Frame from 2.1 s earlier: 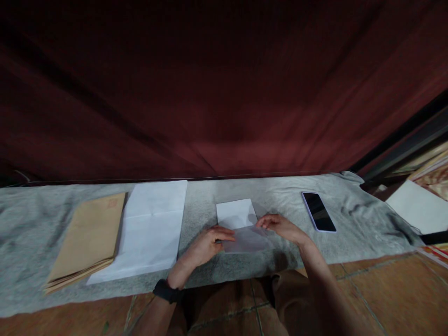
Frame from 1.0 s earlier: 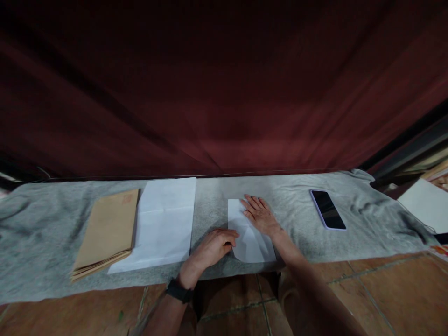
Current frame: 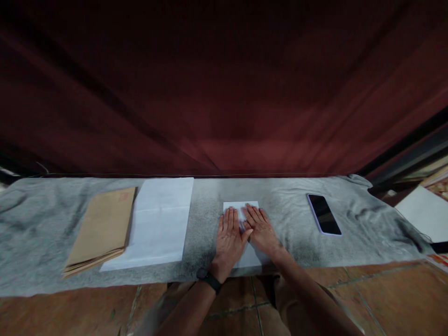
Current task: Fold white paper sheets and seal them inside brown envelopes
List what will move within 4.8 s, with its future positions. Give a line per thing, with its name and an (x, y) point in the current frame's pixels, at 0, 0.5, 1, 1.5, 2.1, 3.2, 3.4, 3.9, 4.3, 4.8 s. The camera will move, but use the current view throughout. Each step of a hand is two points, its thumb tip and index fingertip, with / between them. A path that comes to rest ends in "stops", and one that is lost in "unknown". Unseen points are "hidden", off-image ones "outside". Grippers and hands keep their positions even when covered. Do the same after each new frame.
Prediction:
folded white paper sheet: (244, 232) (244, 232) (244, 232) (244, 232) (244, 232) (244, 232) (245, 232) (244, 222) stops
left hand: (248, 230)/(236, 211) (235, 231)/(229, 213) (240, 246)/(241, 227) (233, 245)/(230, 225) (236, 231)/(237, 213) (215, 249)/(237, 239) (222, 249)/(239, 240) (233, 234)/(233, 242) (231, 230)/(229, 239) (229, 223)/(227, 227)
right hand: (246, 225)/(242, 210) (256, 220)/(255, 206) (241, 236)/(239, 218) (251, 231)/(248, 216) (249, 235)/(244, 219) (274, 245)/(256, 233) (272, 248)/(256, 235) (265, 233)/(260, 238) (264, 225)/(266, 238) (261, 221)/(261, 228)

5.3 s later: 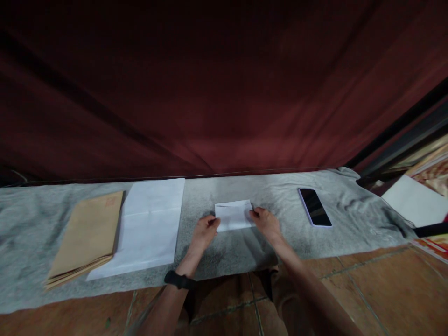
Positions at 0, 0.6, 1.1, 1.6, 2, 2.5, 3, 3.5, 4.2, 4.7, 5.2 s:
left hand: (219, 220)/(221, 226) (217, 219)/(219, 223) (217, 217)/(218, 220) (216, 217)/(217, 217) (217, 217)/(217, 214) (242, 234)/(239, 216) (237, 236)/(240, 216) (226, 223)/(221, 207) (219, 219)/(214, 207) (215, 220)/(215, 210) (217, 220)/(215, 211)
right hand: (251, 212)/(253, 218) (251, 209)/(253, 214) (253, 211)/(252, 213) (251, 210)/(254, 211) (251, 211)/(253, 209) (252, 210)/(254, 209) (229, 223)/(224, 212) (234, 223)/(234, 208) (250, 215)/(251, 202) (223, 240)/(220, 220) (238, 231)/(241, 213)

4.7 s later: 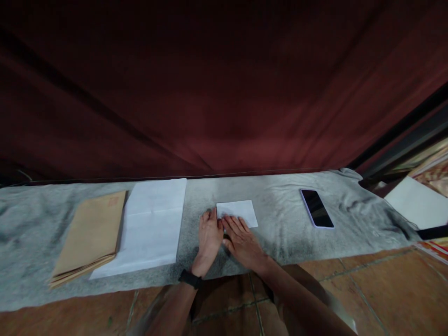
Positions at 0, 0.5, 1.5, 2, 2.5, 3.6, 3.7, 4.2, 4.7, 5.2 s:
folded white paper sheet: (236, 215) (236, 215) (231, 225) (229, 227) (229, 226) (231, 226) (231, 226) (230, 226) (243, 211) (228, 221)
left hand: (217, 220)/(217, 210) (219, 220)/(217, 212) (253, 247)/(254, 247) (239, 233)/(240, 215) (235, 240)/(237, 220) (218, 226)/(215, 210) (233, 235)/(230, 216) (246, 242)/(244, 226) (229, 221)/(234, 216) (212, 216)/(209, 215)
right hand: (225, 240)/(222, 221) (240, 232)/(242, 213) unknown

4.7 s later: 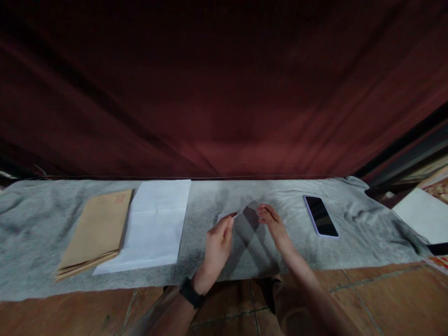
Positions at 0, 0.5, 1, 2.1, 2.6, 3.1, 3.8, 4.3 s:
folded white paper sheet: (246, 215) (229, 224) (238, 225) (237, 224) (231, 232) stops
brown envelope: (98, 229) (98, 229) (98, 229) (98, 229) (98, 229) (98, 229) (96, 230) (67, 225)
left hand: (232, 224)/(237, 219) (215, 218)/(212, 217) (225, 227)/(223, 231) (218, 229)/(218, 229) (241, 236)/(240, 219) (227, 229)/(221, 214) (111, 244)/(77, 252) (52, 236)/(49, 234)
right hand: (261, 210)/(257, 208) (245, 219)/(243, 219) (251, 216)/(247, 207) (244, 258)/(248, 233) (253, 239)/(248, 230) (253, 233)/(250, 228) (243, 235)/(242, 220) (244, 231)/(242, 219)

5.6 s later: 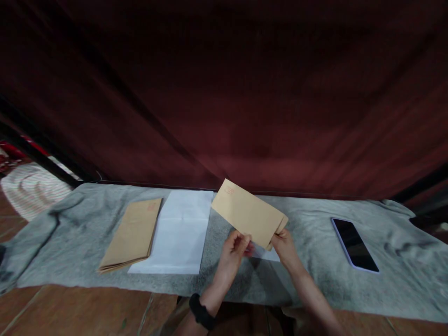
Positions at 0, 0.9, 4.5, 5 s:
brown envelope: (249, 215) (248, 241) (249, 261) (250, 263)
left hand: (251, 237)/(249, 242) (250, 261)/(256, 229) (257, 281)/(277, 254) (249, 278)/(269, 247)
right hand: (261, 232)/(260, 231) (275, 249)/(274, 246) unknown

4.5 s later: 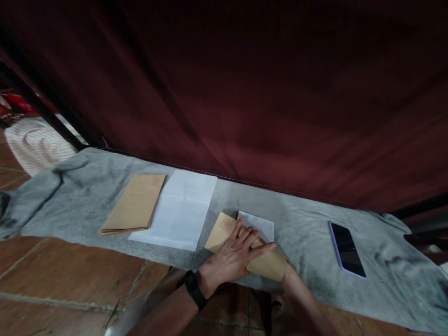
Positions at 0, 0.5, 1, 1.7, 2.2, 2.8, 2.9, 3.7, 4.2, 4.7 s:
folded white paper sheet: (256, 227) (256, 227) (256, 227) (257, 230) (258, 233) (268, 244) (267, 244) stops
brown envelope: (246, 247) (247, 249) (240, 232) (208, 219) (203, 219) stops
left hand: (250, 266)/(275, 245) (242, 262)/(267, 238) (236, 248)/(254, 220) (200, 233)/(212, 203) (199, 237)/(208, 204) (273, 290)/(281, 260) (275, 296)/(281, 264) (266, 289)/(273, 261) (258, 283)/(255, 248) (256, 268)/(257, 243)

